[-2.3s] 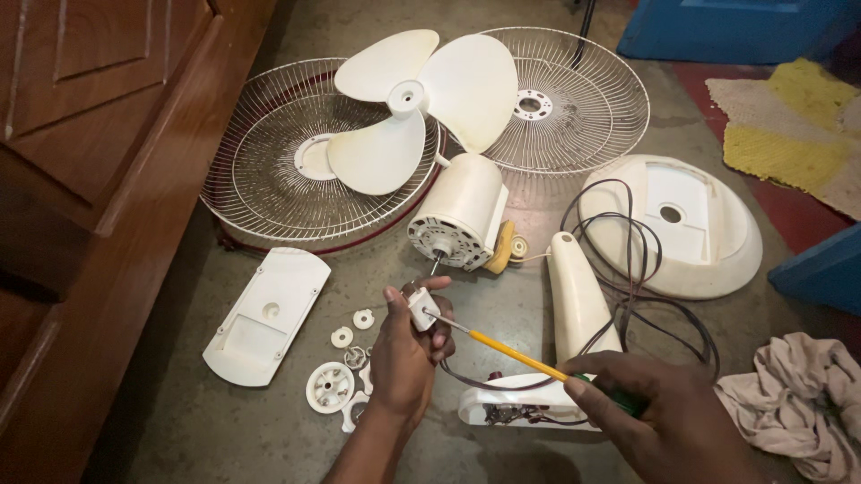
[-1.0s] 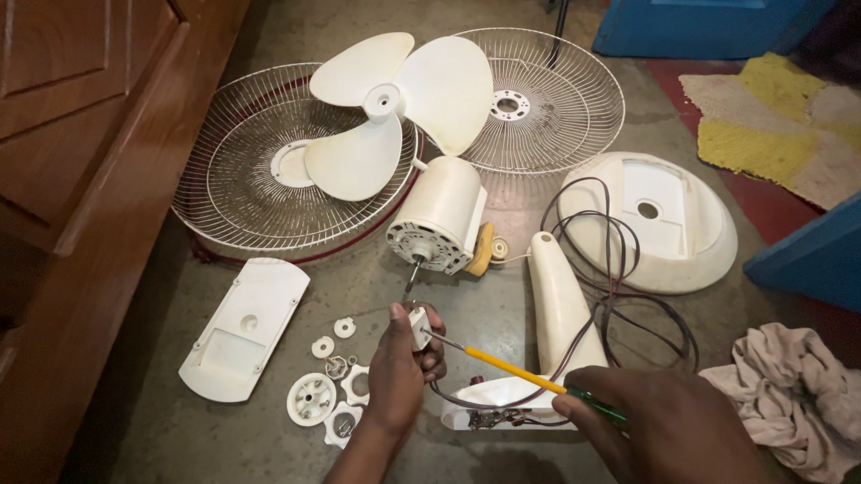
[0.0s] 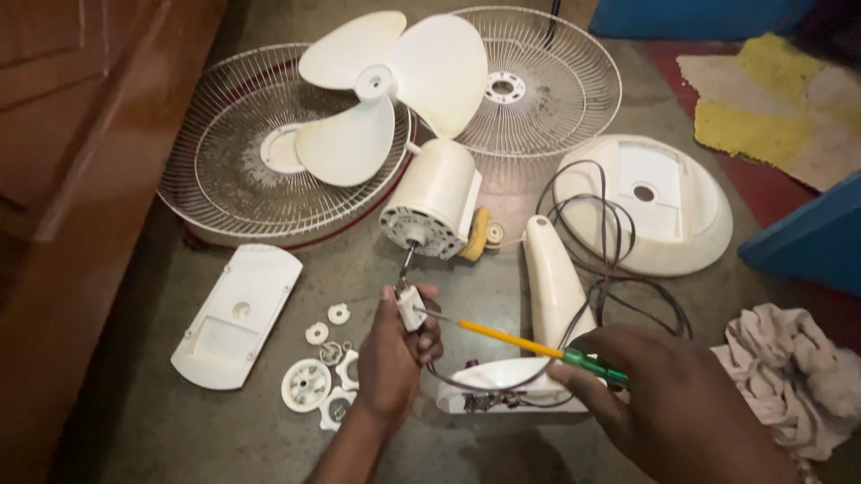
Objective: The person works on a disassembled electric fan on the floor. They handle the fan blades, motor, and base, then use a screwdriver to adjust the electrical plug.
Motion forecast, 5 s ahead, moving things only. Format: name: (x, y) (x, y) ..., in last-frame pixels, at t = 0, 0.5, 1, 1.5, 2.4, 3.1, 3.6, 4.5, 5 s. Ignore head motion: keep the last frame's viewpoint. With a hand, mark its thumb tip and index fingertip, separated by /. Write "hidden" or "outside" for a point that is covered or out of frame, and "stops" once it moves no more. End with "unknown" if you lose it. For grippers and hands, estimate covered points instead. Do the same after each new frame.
yellow and green screwdriver: (527, 346) (524, 343) (527, 335) (530, 336) (536, 337) (542, 345) (536, 345) (541, 341) (540, 331)
white plug body: (408, 309) (412, 303) (412, 295) (411, 296) (418, 297) (428, 306) (424, 303) (425, 307) (421, 294)
white plug cover: (413, 309) (416, 303) (416, 293) (415, 295) (422, 297) (432, 306) (428, 303) (430, 307) (425, 294)
left hand: (383, 290)/(430, 296) (394, 288)/(419, 296) (390, 293)/(422, 264) (396, 292)/(426, 268) (404, 293)/(435, 270) (416, 302)/(443, 279) (410, 299)/(437, 277) (411, 301)/(438, 277) (410, 292)/(424, 274)
right hand: (564, 376)/(586, 367) (557, 370)/(580, 357) (571, 362)/(582, 357) (568, 372)/(581, 349) (575, 360)/(589, 351) (593, 363)/(607, 376) (575, 380)/(599, 381) (579, 366)/(602, 362) (598, 350)/(610, 361)

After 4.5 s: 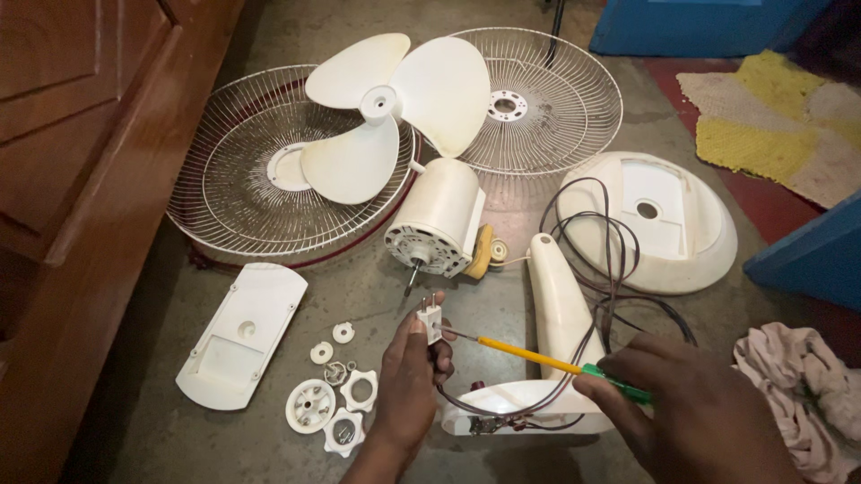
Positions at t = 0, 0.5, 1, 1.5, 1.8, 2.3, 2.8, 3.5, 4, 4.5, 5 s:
yellow and green screwdriver: (546, 360) (544, 350) (538, 351) (539, 351) (542, 357) (543, 354) (540, 354) (543, 344) stops
left hand: (415, 320)/(442, 295) (414, 311)/(428, 292) (410, 311)/(419, 313) stops
right hand: (584, 386)/(607, 381) (603, 370)/(616, 381) (581, 381)/(601, 373) (582, 385)/(604, 369) (592, 381)/(605, 387) (593, 376)/(613, 385) (589, 379)/(597, 377) (591, 377)/(603, 337) (588, 382)/(604, 352) (591, 381)/(607, 351) (600, 383)/(607, 339)

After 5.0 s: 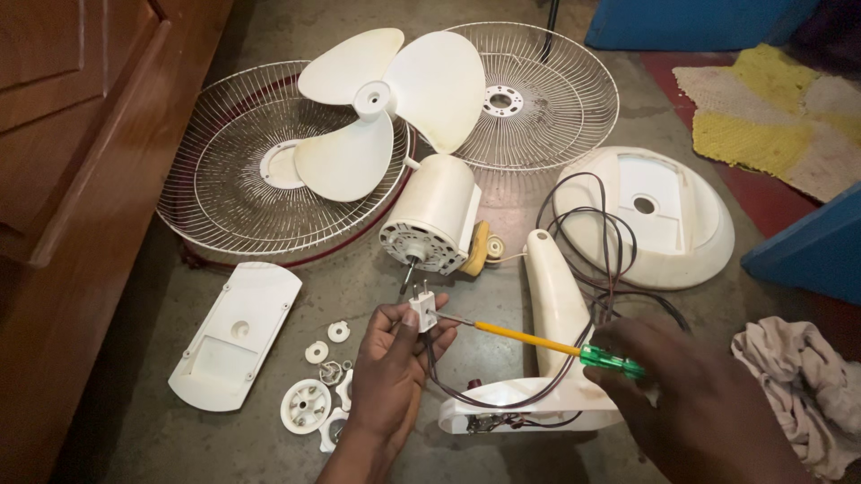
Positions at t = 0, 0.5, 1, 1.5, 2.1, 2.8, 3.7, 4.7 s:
yellow and green screwdriver: (543, 343) (545, 349) (547, 347) (545, 352) (543, 362) stops
right hand: (599, 383)/(606, 339) (595, 387)/(608, 350) (596, 389)/(607, 352) (592, 388)/(598, 351) (588, 403)/(613, 396) (584, 392)/(605, 371) (593, 387)/(604, 368) (588, 395)/(605, 368)

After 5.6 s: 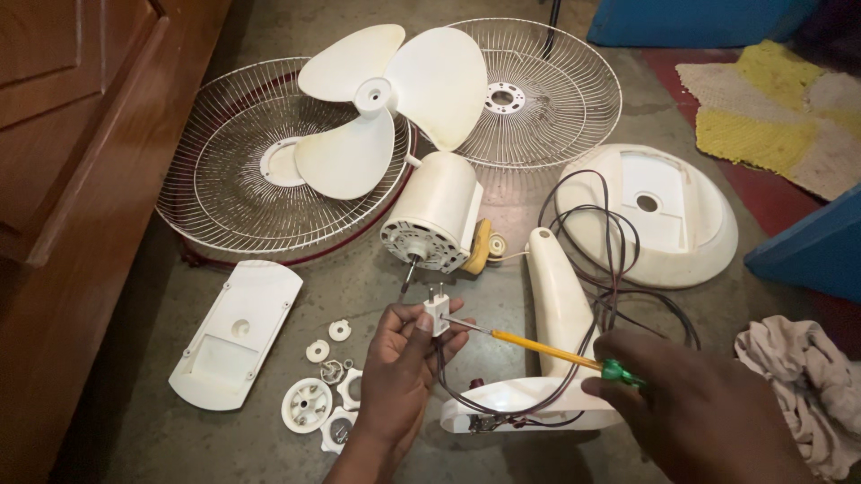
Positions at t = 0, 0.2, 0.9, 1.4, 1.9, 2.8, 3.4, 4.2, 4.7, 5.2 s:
yellow and green screwdriver: (557, 352) (559, 350) (521, 362) (454, 307) (455, 341) (379, 390) stops
white plug body: (436, 316) (438, 317) (400, 307) (376, 299) (410, 303) (426, 301) (431, 304) (437, 309) stops
white plug cover: (441, 316) (443, 317) (416, 296) stops
dark power cord: (612, 284) (613, 286) (612, 291) (612, 291) (600, 295) (590, 287) (591, 288) (598, 291) (595, 291) (600, 286)
left hand: (424, 314)/(434, 313) (429, 315)/(437, 313) (383, 307)/(391, 303) (361, 303)/(371, 299) (395, 306)/(401, 299) (412, 307)/(423, 301) (405, 310)/(423, 305) (430, 313)/(427, 296) (428, 313)/(429, 298) (435, 310)/(437, 308)
right hand: (600, 391)/(613, 352) (594, 386)/(601, 357) (566, 397)/(568, 402) (482, 310)/(481, 313) (484, 344)/(480, 332) (427, 327)/(428, 283) (427, 331)/(423, 288) (448, 324)/(437, 292) (444, 319)/(437, 299) (460, 316)/(450, 310)

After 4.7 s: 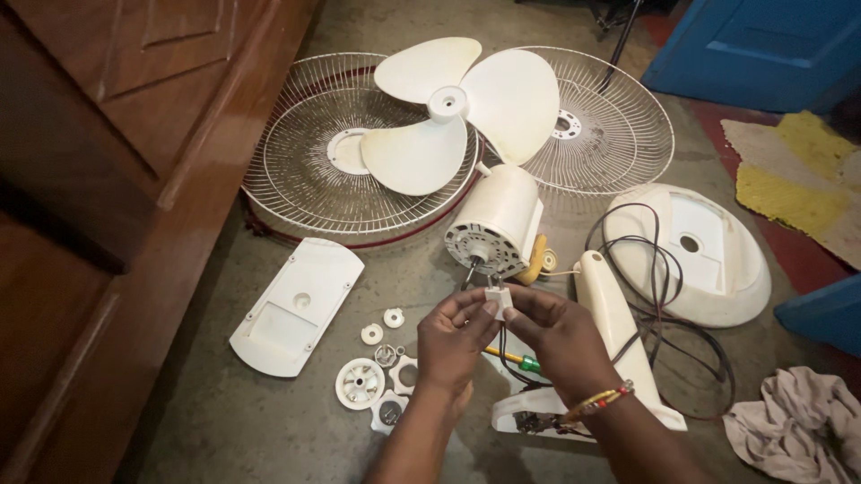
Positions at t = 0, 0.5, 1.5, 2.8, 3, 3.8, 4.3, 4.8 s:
white plug body: (498, 302) (498, 307) (497, 309) (506, 319) (498, 315) (471, 313) (463, 311) (439, 286)
dark power cord: (658, 307) (659, 304) (660, 305) (659, 305) (661, 306) (659, 307) (659, 307) (660, 281)
left hand: (491, 307)/(490, 294) (500, 305)/(496, 304) (495, 303)/(518, 316) (520, 332)/(496, 305) (512, 327)/(489, 307) (482, 308)/(482, 311) (461, 300)/(463, 306) (447, 284)/(451, 288)
right hand: (508, 314)/(499, 295) (515, 316)/(502, 309) (504, 313)/(507, 319) (514, 308)/(489, 307) (513, 299)/(494, 302) (507, 303)/(492, 319) (476, 367)/(485, 341) (577, 298)/(578, 297)

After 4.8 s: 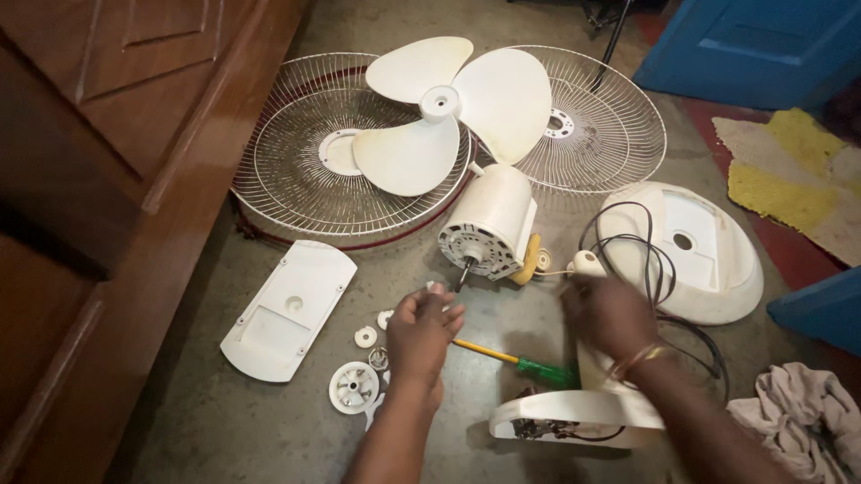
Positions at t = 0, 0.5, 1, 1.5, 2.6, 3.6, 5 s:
white plug body: (433, 289) (385, 292) (388, 301) (381, 298) (402, 311) (413, 347) (413, 347)
white plug cover: (439, 303) (439, 303) (426, 306) (413, 309) (413, 324) (409, 320) hidden
left hand: (439, 287)/(443, 291) (385, 284)/(392, 280) (379, 299)/(375, 293) (372, 297)/(366, 297) (398, 308)/(383, 312) (356, 375)/(348, 380) (337, 348)/(340, 361)
right hand: (570, 300)/(571, 299) (614, 237)/(653, 230) (440, 302)/(441, 298) (414, 324)/(416, 302) (418, 320)/(428, 320) (422, 341)/(436, 334) (413, 337)/(403, 341)

